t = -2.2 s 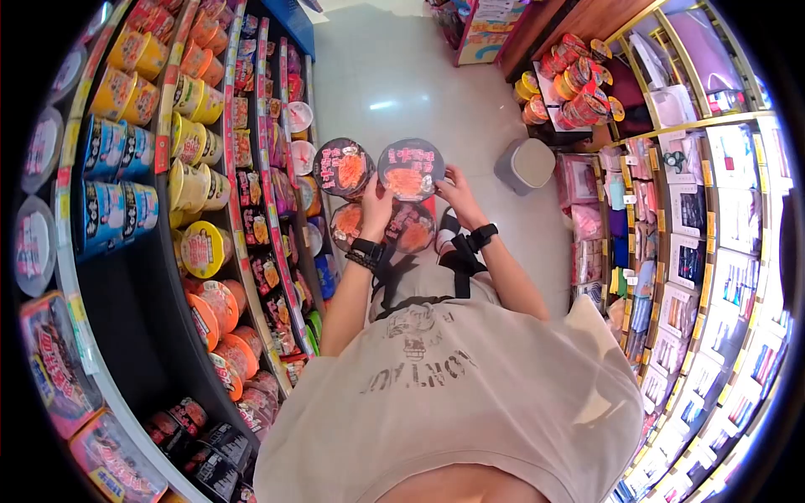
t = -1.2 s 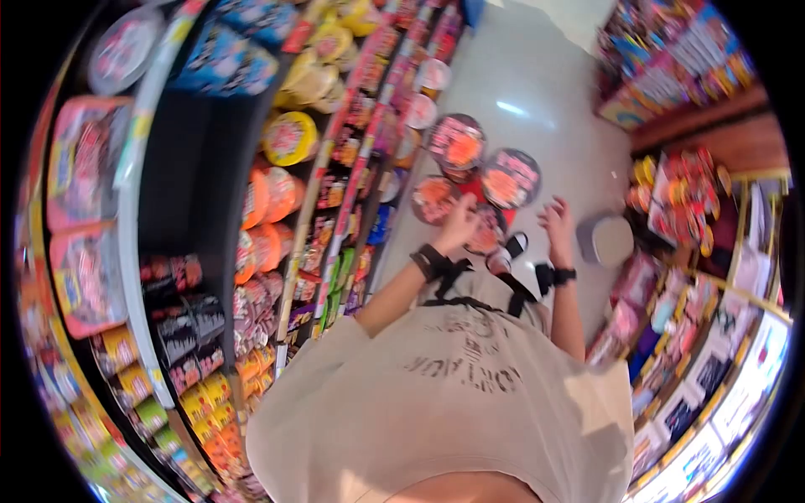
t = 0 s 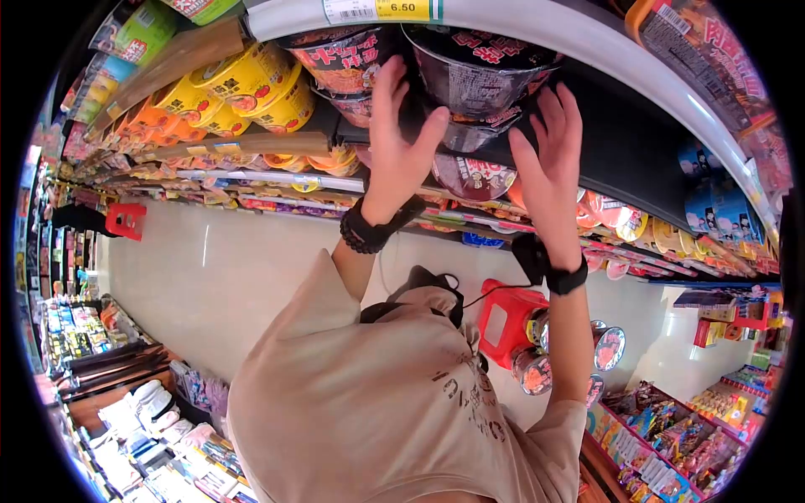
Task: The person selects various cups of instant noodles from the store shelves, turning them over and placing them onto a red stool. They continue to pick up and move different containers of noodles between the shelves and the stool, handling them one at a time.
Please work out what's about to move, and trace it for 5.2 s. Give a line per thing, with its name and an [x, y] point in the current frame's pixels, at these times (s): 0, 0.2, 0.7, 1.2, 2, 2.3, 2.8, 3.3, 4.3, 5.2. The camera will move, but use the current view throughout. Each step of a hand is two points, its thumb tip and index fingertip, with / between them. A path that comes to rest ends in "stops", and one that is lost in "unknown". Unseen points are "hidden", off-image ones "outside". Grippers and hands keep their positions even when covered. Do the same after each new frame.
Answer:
black instant noodle cup: [475, 69] [480, 74] [598, 309] [576, 353] [574, 341] stops
black instant noodle cup: [478, 130] [478, 130] [478, 130] [478, 130] [478, 130] [478, 130] [478, 130] [469, 92] [604, 274] [562, 404]
left hand: [443, 111]/[397, 60] [464, 118]/[414, 59] [541, 315]/[566, 277] [575, 339]/[573, 335] [569, 324]/[569, 316] [557, 329]/[561, 316] [533, 234]/[538, 215] [442, 122]/[417, 91] [567, 266]/[573, 239] [558, 394]/[576, 386]
right hand: [512, 136]/[557, 90] [499, 119]/[558, 66] [586, 368]/[618, 349] [557, 370]/[568, 377] [568, 366]/[571, 363] [568, 372]/[572, 368] [556, 296]/[555, 283] [496, 126]/[529, 97] [599, 314]/[626, 307] [551, 415]/[552, 415]

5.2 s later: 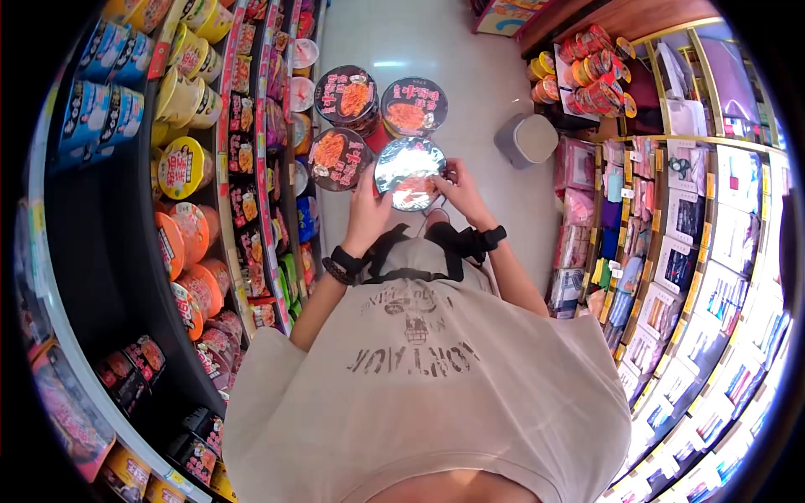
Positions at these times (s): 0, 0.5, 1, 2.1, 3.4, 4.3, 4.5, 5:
black instant noodle cup: [117, 372] [117, 372] [117, 372] [117, 372] [172, 282] [347, 85] [341, 77] [338, 87]
left hand: [390, 192]/[377, 164] [391, 182]/[375, 162] [390, 187]/[374, 164] [154, 398]/[148, 407] [219, 320]/[178, 325] [329, 116]/[314, 99] [319, 97]/[310, 85] [322, 118]/[307, 95]
right hand: [433, 178]/[441, 165] [437, 167]/[436, 157] [428, 165]/[429, 154] [150, 379]/[139, 369] [218, 305]/[198, 262] [378, 113]/[385, 89] [370, 103]/[375, 81] [375, 114]/[376, 98]

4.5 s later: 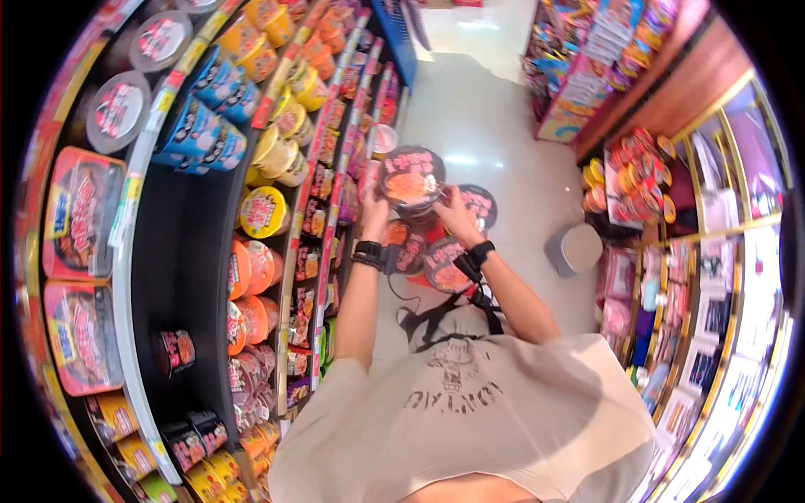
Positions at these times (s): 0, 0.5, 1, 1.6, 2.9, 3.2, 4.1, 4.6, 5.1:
black instant noodle cup: [176, 351] [176, 351] [176, 351] [176, 351] [360, 258] [468, 223] [468, 204] stops
left hand: [391, 190]/[385, 177] [391, 207]/[382, 185] [329, 311]/[323, 297] [209, 404]/[194, 401] [333, 293]/[328, 273] [444, 245]/[445, 229] [447, 213]/[445, 202] [435, 273]/[435, 264] [347, 351]/[343, 339]
right hand: [431, 203]/[439, 184] [435, 213]/[437, 200] [403, 296]/[400, 291] [219, 393]/[207, 386] [382, 292]/[398, 262] [489, 245]/[499, 238] [490, 232]/[494, 224] [493, 270]/[490, 270] [417, 346]/[416, 348]

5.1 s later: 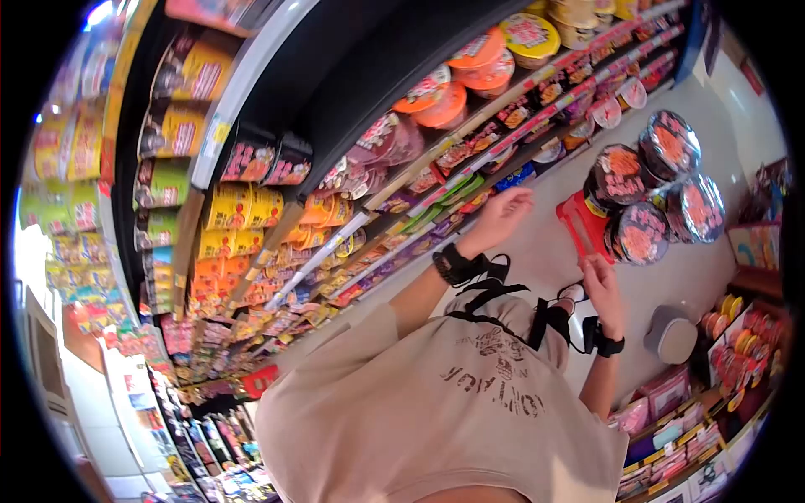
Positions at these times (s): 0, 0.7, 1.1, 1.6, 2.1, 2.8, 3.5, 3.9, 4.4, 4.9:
black instant noodle cup: [249, 157] [243, 164] [249, 154] [395, 120] [611, 168] [628, 164] stops
black instant noodle cup: [291, 161] [291, 161] [291, 161] [291, 161] [291, 161] [291, 161] [291, 161] [291, 161] [276, 156] [343, 127]
left hand: [527, 205]/[531, 191] [247, 177]/[229, 176] [255, 175]/[235, 169] [373, 175]/[350, 130] [579, 188]/[591, 142] [605, 180]/[610, 138] [528, 199]/[534, 173] [339, 190]/[325, 179] [274, 179]/[262, 176] [330, 175]/[311, 152]
right hand: [585, 264]/[580, 265] [261, 182]/[257, 148] [252, 177]/[254, 124] [401, 182]/[452, 126] [600, 214]/[628, 205] [625, 206]/[642, 196] [604, 187]/[604, 181] [394, 171]/[389, 165] [279, 154]/[288, 133] [345, 152]/[370, 108]

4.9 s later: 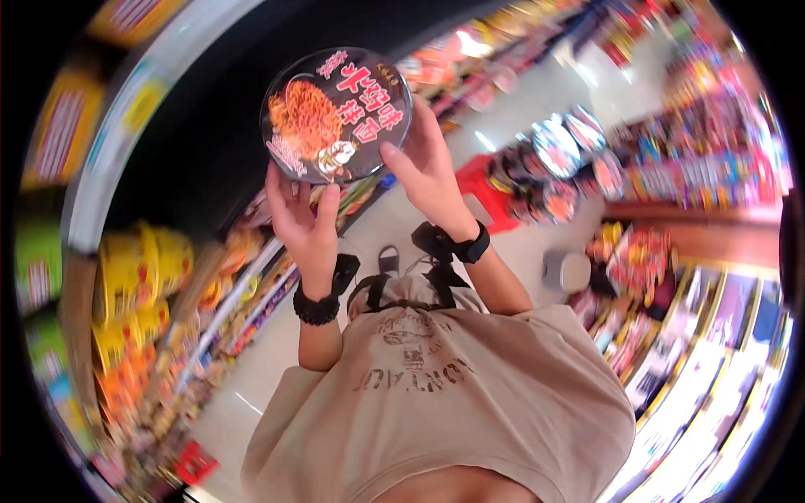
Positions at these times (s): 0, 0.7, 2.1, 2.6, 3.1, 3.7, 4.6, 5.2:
black instant noodle cup: [336, 116] [594, 200] [581, 200] stops
yellow tomato and egg noodle cup: [126, 270] [126, 270] [126, 270] [126, 270] [126, 270] [222, 178] [611, 127] [603, 120]
left hand: [335, 187]/[280, 154] [583, 209]/[584, 186] [489, 219]/[484, 206] [252, 272]/[242, 261] [152, 295]/[118, 312] [266, 238]/[194, 234] [599, 151]/[600, 108] [584, 136]/[582, 104]
right hand: [379, 150]/[402, 93] [600, 226]/[611, 221] [576, 177]/[571, 171] [283, 250]/[263, 235] [153, 291]/[129, 230] [279, 252]/[293, 160] [606, 141]/[625, 149] [610, 143]/[619, 141]

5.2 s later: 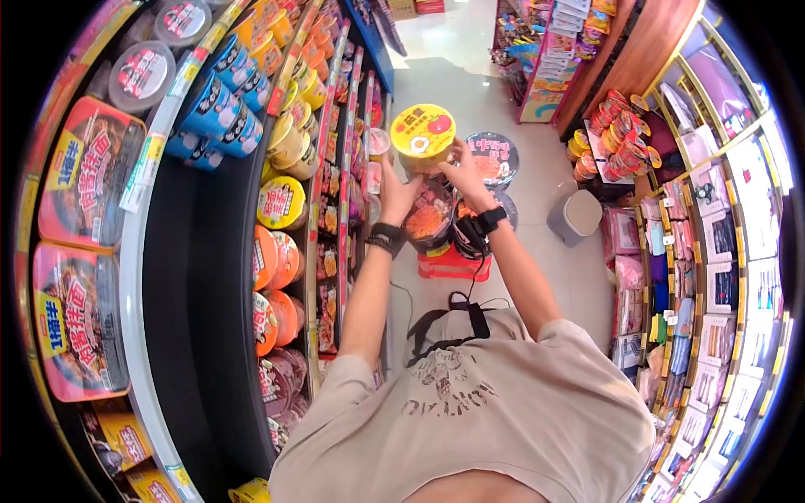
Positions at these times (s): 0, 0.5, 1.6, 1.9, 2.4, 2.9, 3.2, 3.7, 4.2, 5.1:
yellow tomato and egg noodle cup: [258, 501] [258, 501] [239, 501] [245, 490] [338, 389] [487, 256] [501, 206] [493, 142] [499, 128] [488, 157]
left hand: [423, 174]/[390, 152] [381, 355]/[376, 347] [271, 501]/outside [283, 494]/outside [365, 410]/[307, 397] [466, 296]/[435, 251] [476, 241]/[459, 201] [474, 192]/[465, 156] [480, 173]/[465, 148] [476, 305]/[465, 286]
right hand: [436, 162]/[449, 137] [388, 343]/[376, 333] outside/[232, 480] [281, 497]/[247, 475] [386, 414]/[388, 376] [498, 294]/[524, 254] [510, 248]/[532, 212] [511, 181]/[528, 155] [515, 164]/[521, 141] [493, 273]/[483, 271]

